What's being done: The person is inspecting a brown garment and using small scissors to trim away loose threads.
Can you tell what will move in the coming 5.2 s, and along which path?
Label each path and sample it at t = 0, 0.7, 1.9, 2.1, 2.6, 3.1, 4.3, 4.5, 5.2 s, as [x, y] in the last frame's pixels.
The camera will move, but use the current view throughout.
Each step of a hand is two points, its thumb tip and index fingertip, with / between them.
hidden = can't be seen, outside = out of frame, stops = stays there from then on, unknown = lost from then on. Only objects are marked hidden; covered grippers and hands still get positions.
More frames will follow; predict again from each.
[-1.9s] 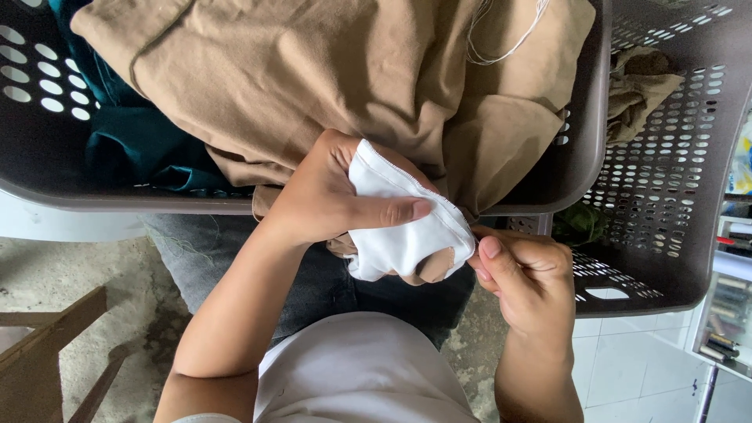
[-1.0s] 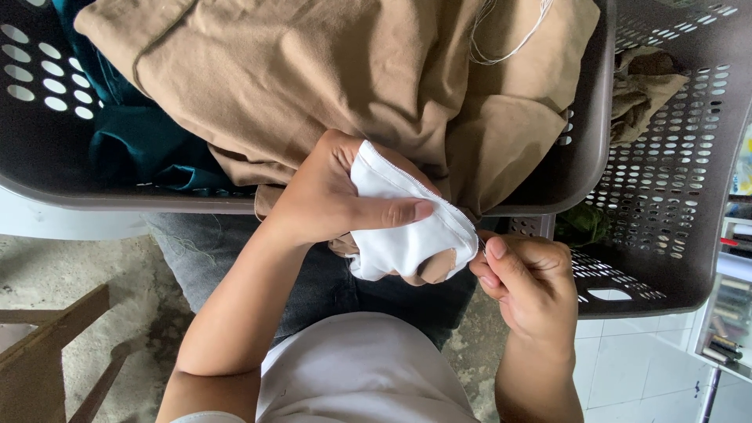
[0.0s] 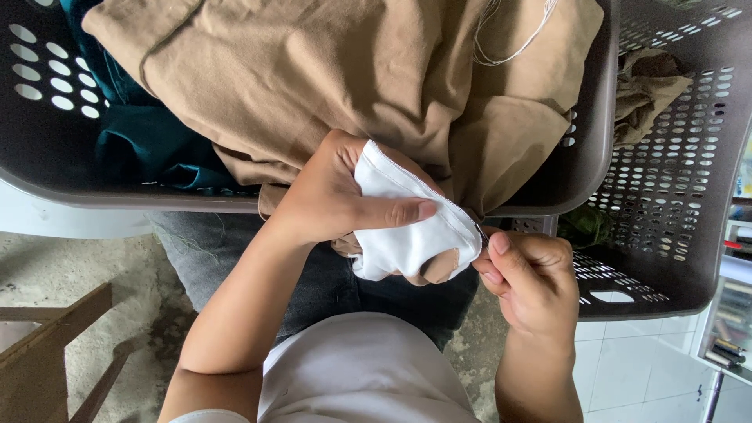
brown garment with white pocket lining: [371, 94] [371, 94] [370, 94] [369, 93] [367, 93] [368, 94] [357, 96] stops
small thread scissors: [486, 243] hidden hidden hidden hidden hidden [477, 234] stops
left hand: [430, 213]/[432, 200] [429, 213]/[431, 199] [430, 216]/[429, 202] [429, 216]/[431, 203] [428, 218]/[430, 204] [429, 219]/[431, 206] [428, 240]/[423, 232] stops
right hand: [498, 237]/[515, 281] [493, 235]/[504, 279] [488, 232]/[502, 276] [487, 230]/[502, 274] [485, 227]/[503, 269] [485, 228]/[497, 268] [489, 231]/[491, 269] [484, 230]/[495, 267] [480, 229]/[505, 268]

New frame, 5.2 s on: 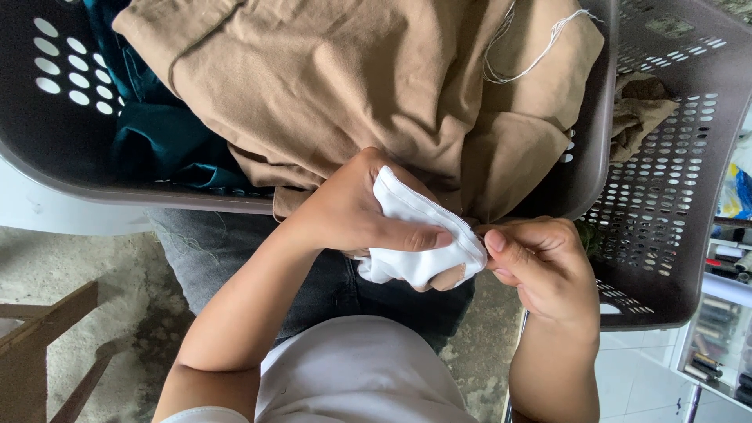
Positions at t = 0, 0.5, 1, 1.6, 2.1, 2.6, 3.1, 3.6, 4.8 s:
small thread scissors: [484, 241] [486, 243] [483, 241] hidden hidden hidden hidden hidden [463, 222]
left hand: [447, 246]/[436, 237] [446, 244]/[422, 239] [448, 245]/[423, 239] [449, 243]/[426, 241] [447, 244]/[425, 239] [448, 246]/[414, 238] [448, 245]/[416, 235] stops
right hand: [491, 236]/[512, 274] [496, 238]/[511, 276] [491, 239]/[503, 277] [487, 235]/[513, 273] [485, 232]/[515, 271] [482, 230]/[510, 271] [482, 227]/[510, 265] [480, 228]/[502, 268] [476, 228]/[502, 263]

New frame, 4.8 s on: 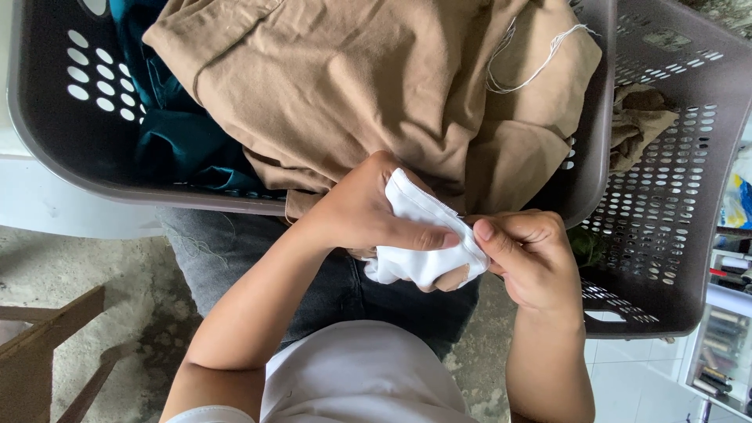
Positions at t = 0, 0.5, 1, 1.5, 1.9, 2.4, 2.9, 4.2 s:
small thread scissors: [468, 223] [466, 223] [464, 221] [486, 219] [471, 220] stops
left hand: [452, 245]/[428, 234] [451, 246]/[429, 236] [453, 245]/[421, 235] [453, 239]/[444, 230] [455, 244]/[442, 237] [455, 244]/[442, 237] [459, 245]/[437, 242] [459, 244]/[445, 237]
right hand: [480, 228]/[505, 263] [474, 225]/[496, 262] [474, 221]/[502, 264] [495, 224]/[482, 216] [475, 220]/[477, 238] [471, 218]/[479, 240] [483, 222]/[483, 241] [475, 219]/[479, 237]

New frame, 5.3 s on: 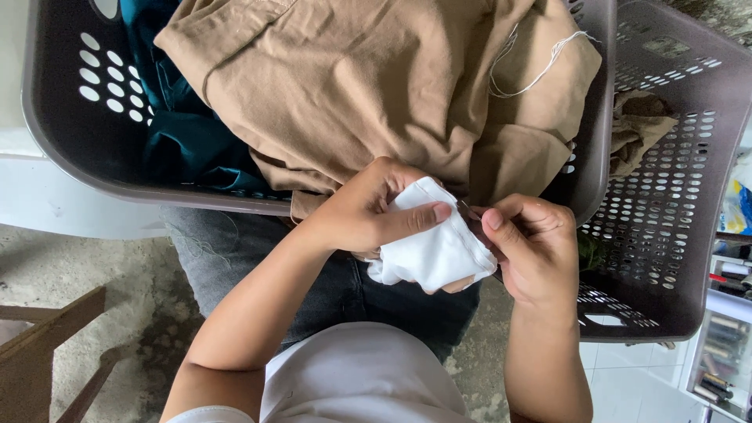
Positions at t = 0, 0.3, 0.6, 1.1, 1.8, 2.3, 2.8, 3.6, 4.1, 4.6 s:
left hand: [453, 214]/[436, 238] [454, 212]/[426, 241] [454, 215]/[424, 241] [456, 219]/[424, 246] [453, 223]/[421, 250] [449, 225]/[420, 252] [450, 204]/[445, 225] [464, 218]/[461, 206] [464, 218]/[462, 206] [463, 209]/[461, 200]
right hand: [481, 213]/[485, 233] [475, 215]/[478, 234] [474, 211]/[477, 230] [470, 211]/[476, 232] [465, 214]/[469, 225] [464, 211]/[469, 230] [465, 211]/[464, 217] [473, 211]/[474, 224] [471, 208]/[476, 230] [475, 211]/[478, 231]

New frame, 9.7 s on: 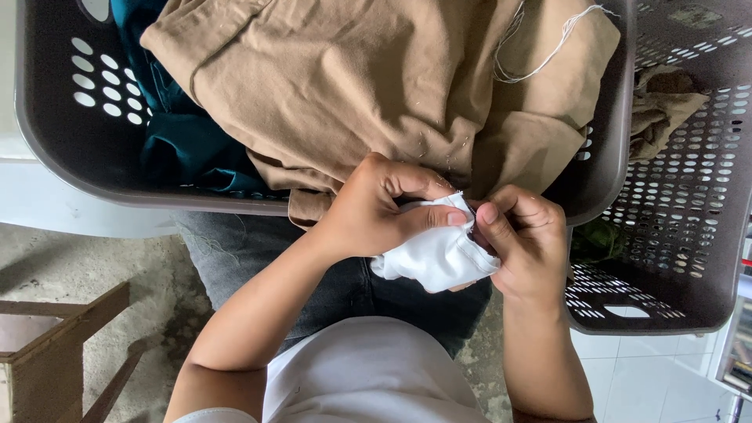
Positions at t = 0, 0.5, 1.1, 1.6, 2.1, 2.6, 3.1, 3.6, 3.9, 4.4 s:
brown garment with white pocket lining: [392, 106] [392, 107] [392, 106] [392, 106] [394, 107] [415, 95] [450, 87] [450, 96] [463, 89] [460, 91]
small thread scissors: [475, 215] [472, 213] [474, 212] [474, 212] [473, 211] [551, 237] [553, 243] [570, 274] [576, 264] [628, 280]
left hand: [464, 221]/[460, 209] [464, 226]/[462, 213] [464, 220]/[460, 207] [465, 220]/[462, 210] [467, 222]/[463, 212] [413, 162]/[415, 166] [446, 253]/[431, 214] [415, 235]/[407, 220] [412, 232]/[399, 215] [398, 224]/[384, 210]
right hand: [475, 208]/[474, 224] [473, 205]/[474, 225] [477, 203]/[475, 222] [482, 202]/[478, 221] [481, 201]/[477, 220] [484, 231]/[528, 243] [482, 227]/[540, 247] [504, 252]/[556, 285] [507, 248]/[565, 284] [573, 258]/[602, 284]

